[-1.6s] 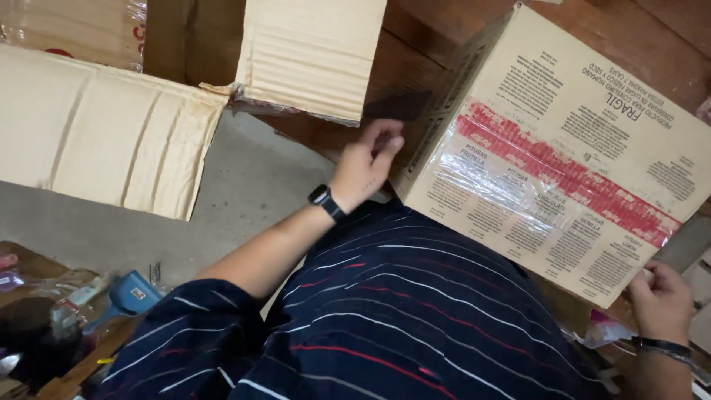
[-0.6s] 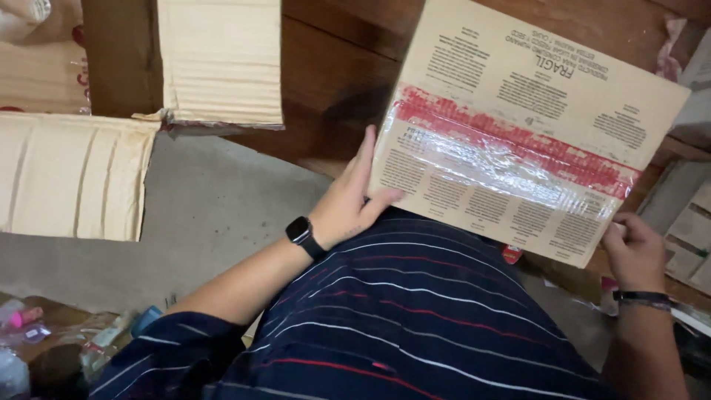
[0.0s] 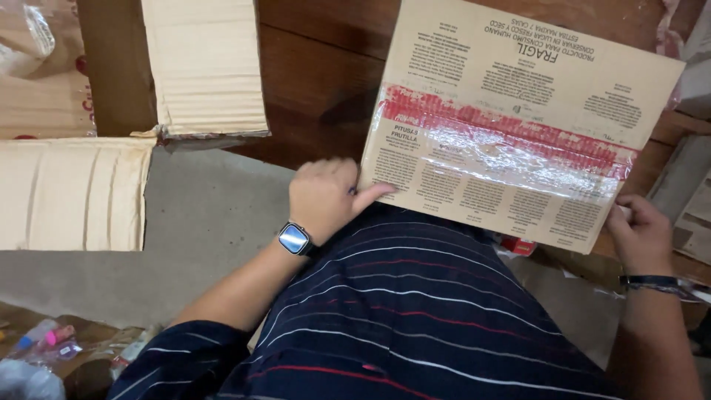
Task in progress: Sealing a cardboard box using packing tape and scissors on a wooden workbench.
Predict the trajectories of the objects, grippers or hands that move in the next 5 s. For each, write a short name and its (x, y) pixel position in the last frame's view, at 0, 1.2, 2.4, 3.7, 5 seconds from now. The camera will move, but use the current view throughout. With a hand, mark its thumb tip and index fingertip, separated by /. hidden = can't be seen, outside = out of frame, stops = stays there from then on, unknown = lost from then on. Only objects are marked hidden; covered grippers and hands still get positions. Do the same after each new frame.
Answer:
closed cardboard box with red stripe: (513, 124) (501, 119) (539, 140) (483, 111) (452, 107)
pink-handled scissors: hidden hidden (594, 203) (593, 217) (645, 289)
left hand: (393, 192)/(345, 189) (508, 249)/(520, 159) (559, 262)/(614, 185) (439, 176)/(385, 141) (385, 161)/(365, 162)
right hand: (610, 207)/(609, 210) (543, 240)/(563, 261) (585, 216)/(592, 210) (587, 233)/(596, 223) (653, 298)/(622, 300)

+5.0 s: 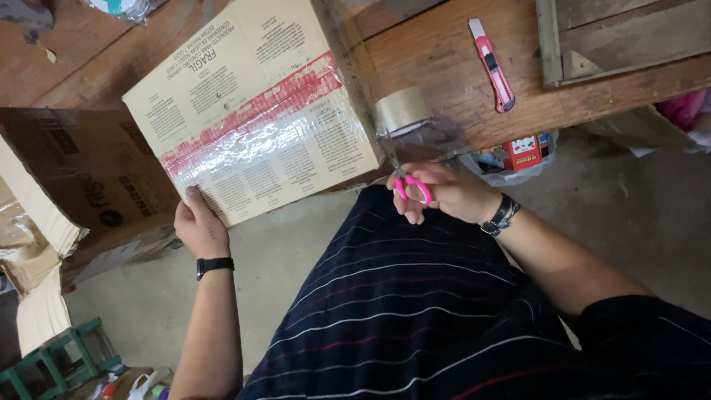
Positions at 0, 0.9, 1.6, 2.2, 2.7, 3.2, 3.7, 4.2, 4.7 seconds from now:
closed cardboard box with red stripe: (256, 111) (256, 111) (256, 110) (265, 90) stops
roll of clear packing tape: (401, 112) (401, 112) (401, 112) (401, 112) (409, 97) (426, 92) outside (234, 54) (227, 98)
pink-handled scissors: (404, 180) (391, 171) (402, 162) (402, 157) (406, 153) (421, 152) (455, 134) (459, 120) (462, 106)
left hand: (191, 192)/(201, 197) (191, 192)/(200, 195) (190, 189)/(200, 192) (352, 88)/(345, 59) (428, 85)/(390, 73) (445, 73)/(409, 79) outside (266, 80)/(244, 76) (274, 127)/(246, 103)
right hand: (402, 187)/(399, 201) (383, 180)/(390, 189) (395, 171)/(396, 192) (398, 170)/(390, 170) (403, 166)/(389, 165) (420, 164)/(405, 161) (462, 151)/(463, 131) (444, 96)/(454, 97) (376, 105)/(372, 111)

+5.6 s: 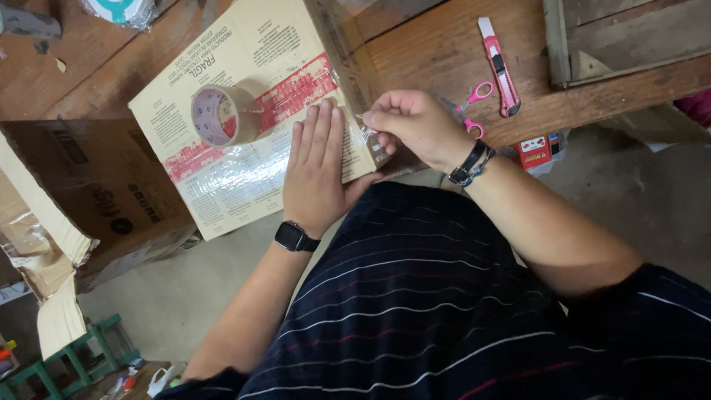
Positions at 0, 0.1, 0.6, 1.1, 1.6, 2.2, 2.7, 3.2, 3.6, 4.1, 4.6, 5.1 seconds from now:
closed cardboard box with red stripe: (253, 113) (253, 113) (253, 113) (253, 113) (246, 122) (241, 127) (225, 134) (237, 129) stops
roll of clear packing tape: (224, 116) (224, 116) (224, 116) (224, 116) (224, 116) (224, 116) (224, 116) (224, 116) (224, 116) (206, 127) (160, 210) (198, 208)
left hand: (386, 177)/(340, 110) (387, 177)/(340, 111) (385, 176)/(343, 113) (377, 167)/(340, 113) (373, 159)/(344, 110) (297, 209)/(256, 176) (243, 226)/(161, 192) (227, 232)/(217, 216) (234, 238)/(242, 234) (237, 244)/(245, 238) (180, 259)/(194, 253) (185, 267)/(194, 255)
right hand: (369, 120)/(371, 120) (368, 121)/(369, 121) (366, 124)/(366, 125) (342, 176)/(354, 98) (339, 177)/(373, 108) (348, 171)/(361, 112) (322, 177)/(331, 125) (351, 165)/(372, 141) (266, 176)/(249, 140) (218, 157)/(210, 157) (156, 254)/(159, 236) (161, 289)/(201, 192)

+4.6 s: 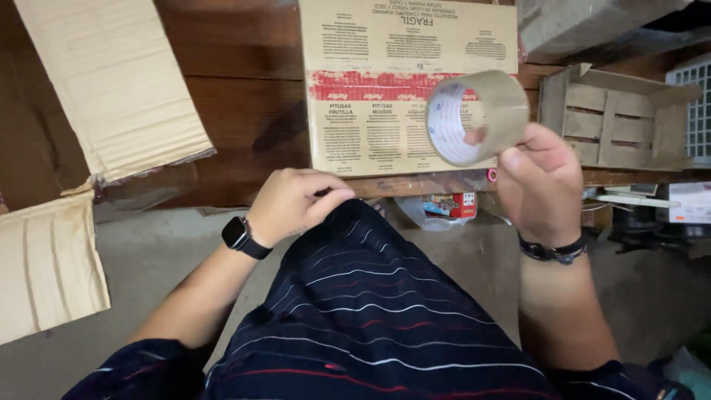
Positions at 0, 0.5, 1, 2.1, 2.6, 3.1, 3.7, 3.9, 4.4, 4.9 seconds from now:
roll of clear packing tape: (477, 118) (591, 120) (563, 195) (531, 229) (484, 226) (528, 193) (554, 177) (550, 173) (547, 170) (549, 164)
left hand: (353, 194)/(351, 194) (405, 196)/(407, 186) (530, 209)/(528, 160) (551, 238)/(546, 242) (321, 214)/(326, 217) (252, 175)/(260, 179) (277, 181)/(282, 187) (283, 177)/(285, 192) (290, 168)/(291, 179) (297, 165)/(298, 177)
right hand: (507, 152)/(493, 138) (627, 162)/(608, 108) (574, 237)/(580, 217) (534, 272)/(541, 249) (494, 249)/(506, 229) (527, 198)/(555, 200) (553, 175)/(568, 170) (543, 175)/(563, 178) (540, 176)/(559, 170) (544, 162)/(565, 172)

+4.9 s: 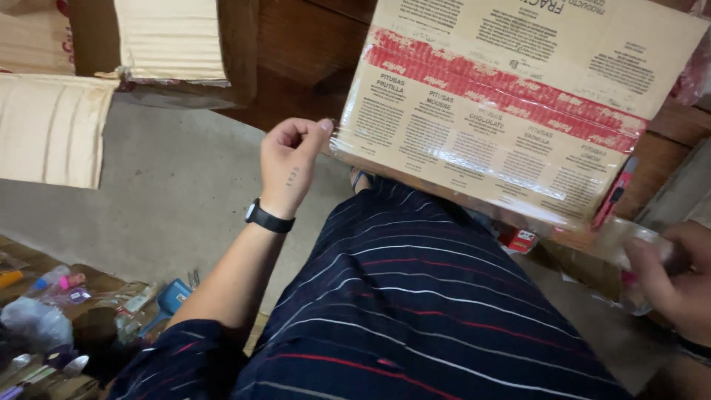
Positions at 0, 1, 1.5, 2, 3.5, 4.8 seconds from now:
left hand: (328, 123)/(324, 136) (285, 130)/(282, 142) (306, 133)/(295, 144) (313, 126)/(301, 140) (317, 131)/(306, 142) (311, 128)/(305, 141)
right hand: (625, 239)/(646, 263) (614, 244)/(639, 248) unknown

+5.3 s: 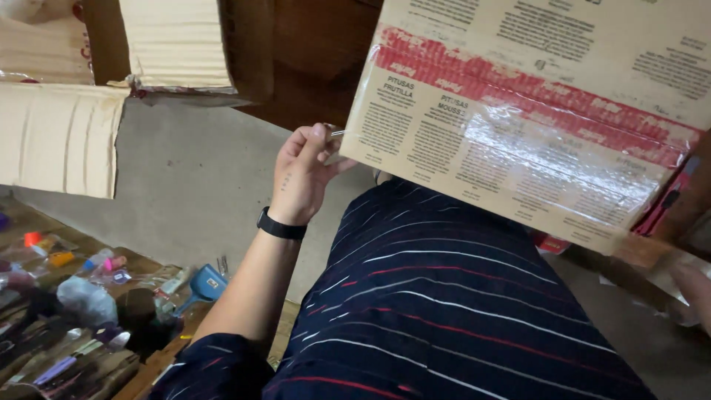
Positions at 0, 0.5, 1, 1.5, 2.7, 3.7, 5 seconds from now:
roll of clear packing tape: hidden (681, 287) (691, 272) (681, 266) (675, 264) (664, 261) hidden
left hand: (321, 128)/(329, 137) (328, 125)/(333, 136) (328, 120)/(329, 137) (332, 120)/(333, 147) (332, 117)/(342, 134) (315, 120)/(320, 145) (338, 124)/(339, 139)

